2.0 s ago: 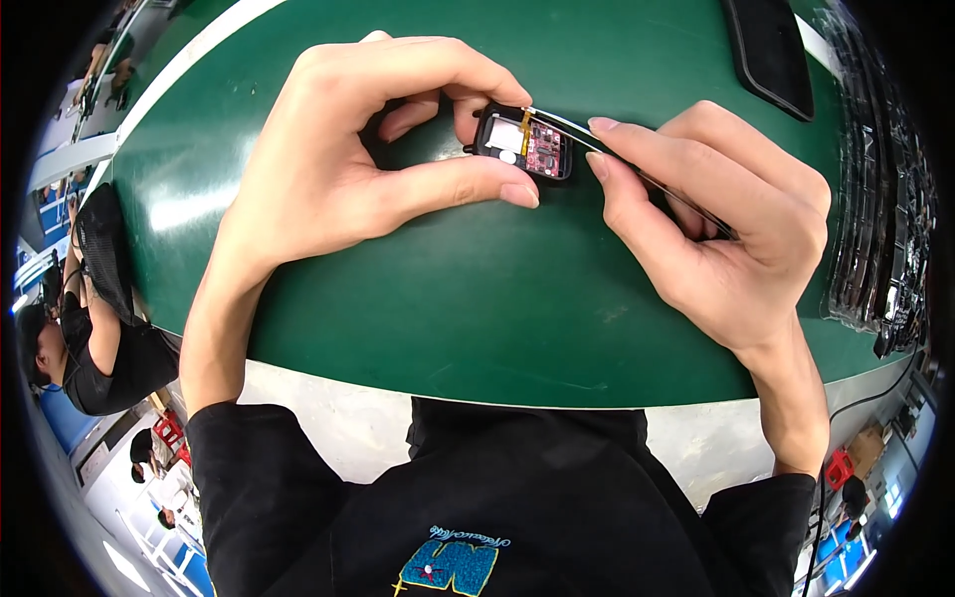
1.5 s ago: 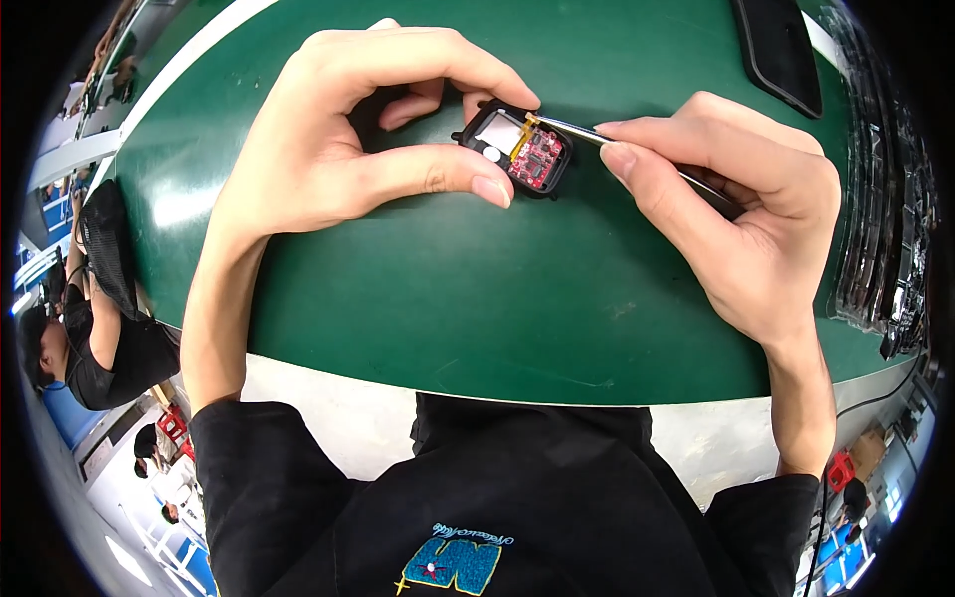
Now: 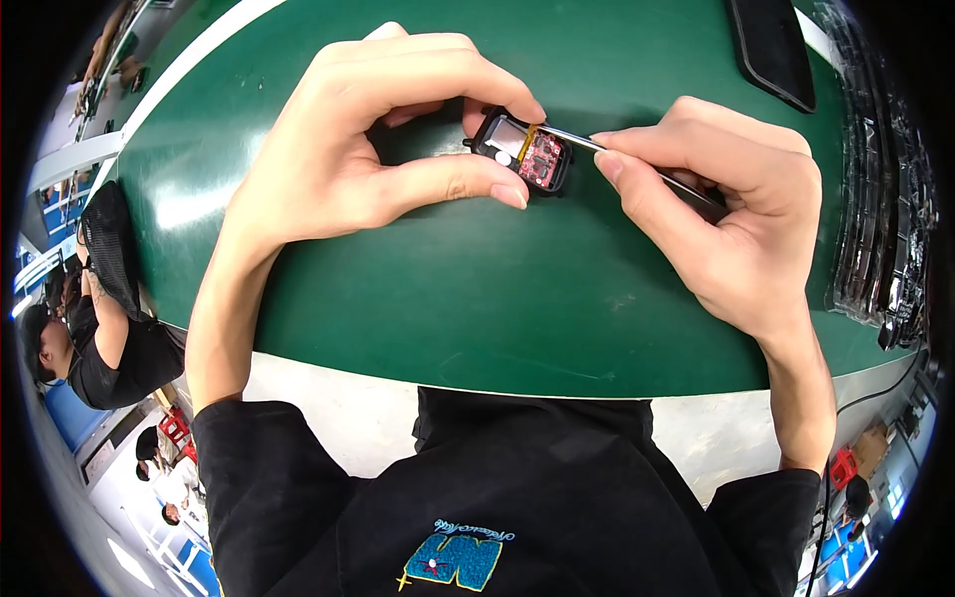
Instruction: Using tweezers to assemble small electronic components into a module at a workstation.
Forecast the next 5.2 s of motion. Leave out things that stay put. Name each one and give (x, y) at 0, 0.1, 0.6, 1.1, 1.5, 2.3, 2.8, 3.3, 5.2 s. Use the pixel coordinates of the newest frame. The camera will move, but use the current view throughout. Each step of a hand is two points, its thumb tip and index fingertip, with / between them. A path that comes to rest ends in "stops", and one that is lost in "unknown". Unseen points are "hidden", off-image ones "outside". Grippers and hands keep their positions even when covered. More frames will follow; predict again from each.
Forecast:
metal tweezers: (630, 163) (628, 162) (652, 147) (628, 119) (607, 113) (581, 110) (627, 129) (652, 125) (635, 141)
black smartwatch module: (522, 151) (521, 150) (516, 152) (464, 142) hidden hidden hidden hidden hidden
black smartwatch module: hidden hidden hidden (139, 57) (139, 57) (139, 57) (139, 57) (174, 13) (543, 125)
left hand: (499, 217)/(523, 114) (499, 214)/(524, 114) (487, 209)/(517, 111) (456, 174)/(465, 99) unknown
right hand: (621, 165)/(607, 145) (622, 165)/(608, 145) (636, 151)/(628, 137) (623, 118)/(613, 99) (606, 122)/(589, 105) (585, 125)/(577, 120) (613, 132)/(602, 113) (633, 125)/(624, 106) (618, 137)/(610, 122)

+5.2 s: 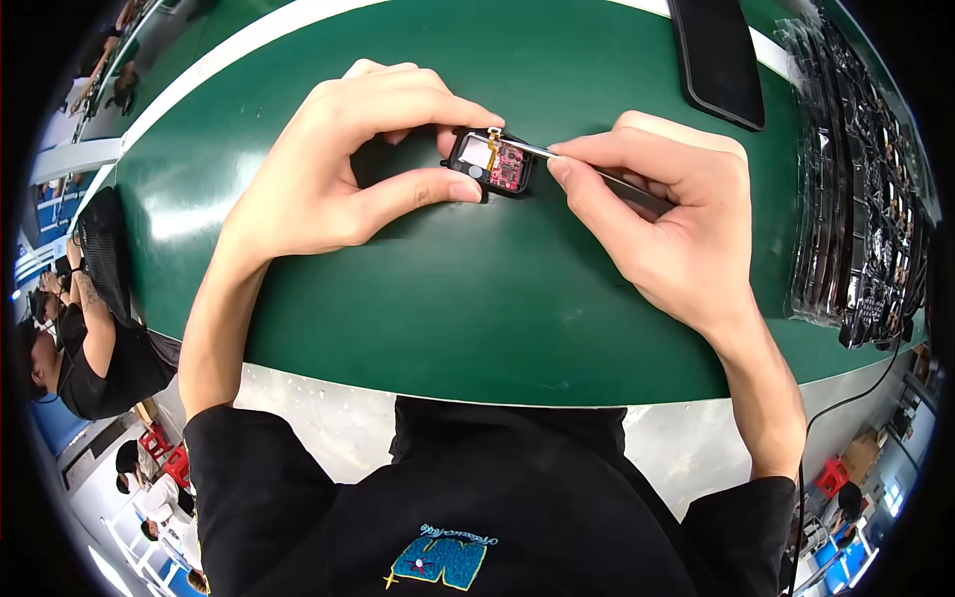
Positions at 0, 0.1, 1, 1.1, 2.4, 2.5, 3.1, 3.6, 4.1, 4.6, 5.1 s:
left hand: (449, 200)/(491, 127) (447, 199)/(492, 127) (452, 194)/(485, 121) (453, 195)/(486, 121) (440, 207)/(480, 129) (444, 205)/(483, 126) (446, 198)/(487, 128) (422, 199)/(472, 127) (428, 203)/(479, 136) (438, 206)/(484, 144) (435, 219)/(492, 136)

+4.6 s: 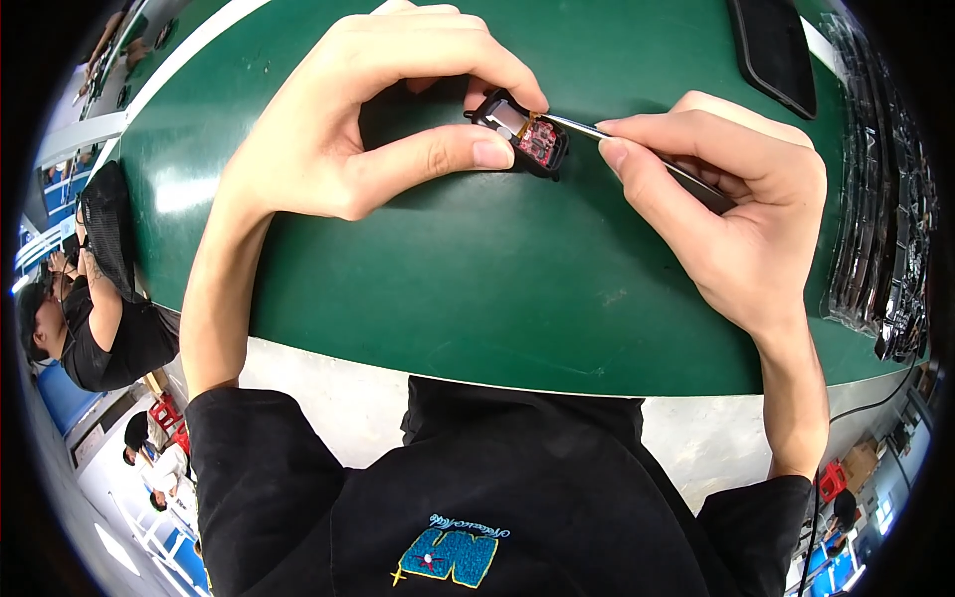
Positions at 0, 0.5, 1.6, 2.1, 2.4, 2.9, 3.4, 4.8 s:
metal tweezers: (639, 154) (654, 140) (603, 111) (589, 120) (640, 118) (646, 122) (677, 94) (642, 129)
black smartwatch module: (522, 134) (519, 138) (922, 273) (922, 243) (922, 243) (922, 243) (922, 243) hidden
black smartwatch module: hidden (173, 10) (173, 10) (173, 10) (173, 10) (185, 5) (516, 2) (539, 105)
right hand: (620, 153)/(612, 134) (634, 145)/(621, 123) (606, 122)/(604, 125) (601, 129)/(592, 120) (629, 124)/(615, 109) (633, 123)/(627, 102) (662, 91)/(651, 76) (626, 128)/(624, 111)

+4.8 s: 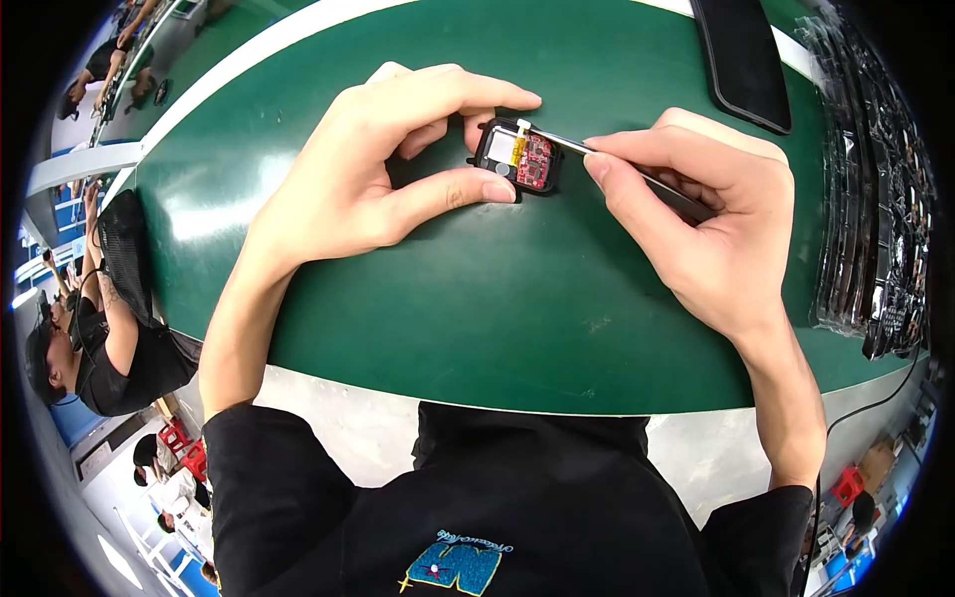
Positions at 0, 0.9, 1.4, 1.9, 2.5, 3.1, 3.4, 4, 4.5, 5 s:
black smartwatch module: (518, 157) (508, 163) (504, 167) (504, 167) (505, 169) (505, 169) (508, 168) (515, 162) (513, 161) (504, 169)
left hand: (485, 201)/(524, 115) (457, 200)/(514, 125) (458, 196)/(514, 128) (461, 193)/(512, 130) (461, 194)/(505, 131) (462, 199)/(508, 132) (464, 199)/(511, 127) (471, 193)/(511, 123) (468, 192)/(512, 124) (464, 212)/(507, 134)
right hand: (604, 165)/(600, 150) (597, 168)/(587, 150) (598, 170)/(586, 155) (596, 173)/(584, 158) (593, 176)/(583, 159) (592, 179)/(585, 161) (596, 180)/(587, 163) (608, 174)/(592, 148) (599, 170)/(586, 148) (599, 184)/(584, 163)

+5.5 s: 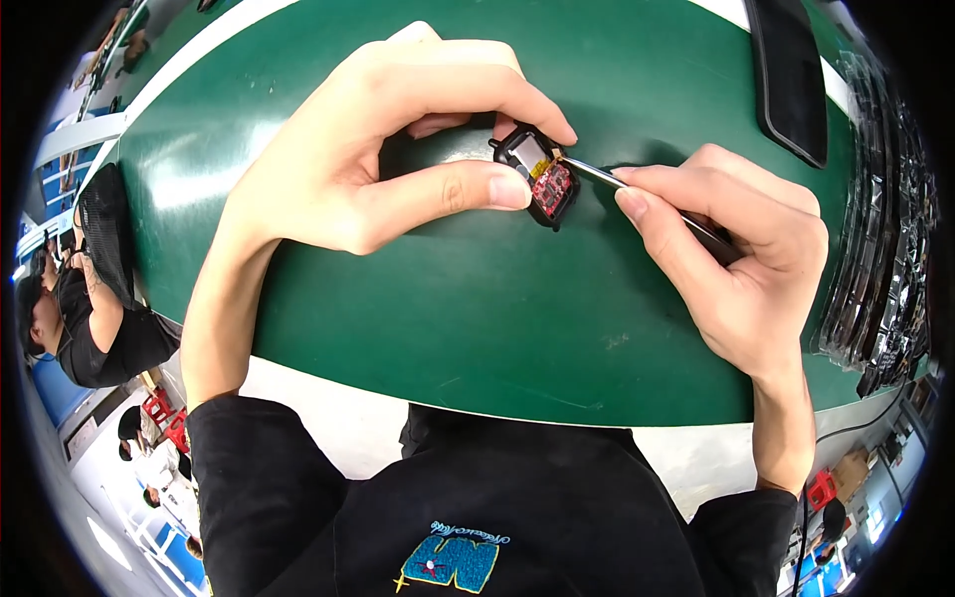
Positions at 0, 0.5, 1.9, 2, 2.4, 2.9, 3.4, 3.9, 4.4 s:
metal tweezers: (651, 200) (650, 209) (650, 208) (645, 207) (653, 200) (654, 190) (635, 178) (647, 174) (652, 167)
black smartwatch module: (537, 175) (537, 178) (552, 185) (549, 188) (560, 171) hidden (912, 399) stops
left hand: (490, 216)/(544, 130) (505, 228)/(546, 145) (506, 223)/(554, 140) (504, 223)/(552, 141) (503, 204)/(543, 120) (825, 258)/(886, 180) (874, 351)/(894, 339) outside outside
right hand: (635, 200)/(628, 178) (633, 208)/(625, 183) (633, 205)/(626, 184) (630, 205)/(621, 185) (645, 194)/(643, 178) (647, 171)/(636, 164) (628, 166)/(626, 160) (643, 182)/(634, 158) (638, 169)/(633, 149)

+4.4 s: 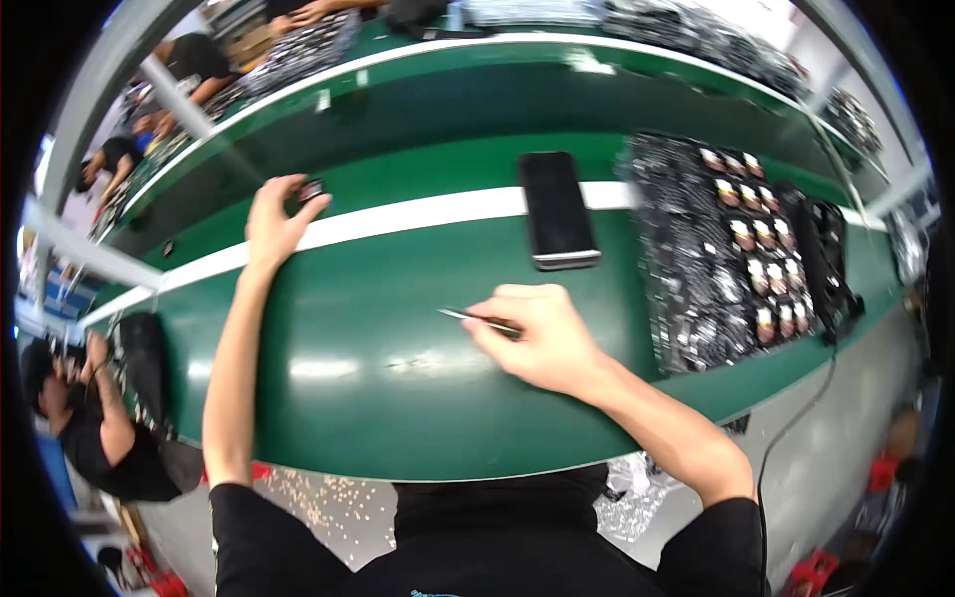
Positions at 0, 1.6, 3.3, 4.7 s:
black smartwatch module: (307, 193) (430, 316) (427, 330) (429, 329)
left hand: (320, 200)/(301, 181) (430, 350)/(435, 296) (426, 368)/(437, 314) (425, 364)/(436, 312)
right hand: (471, 324)/(469, 314) (487, 313)/(486, 304) (485, 330)/(475, 319) (487, 321)/(481, 312)

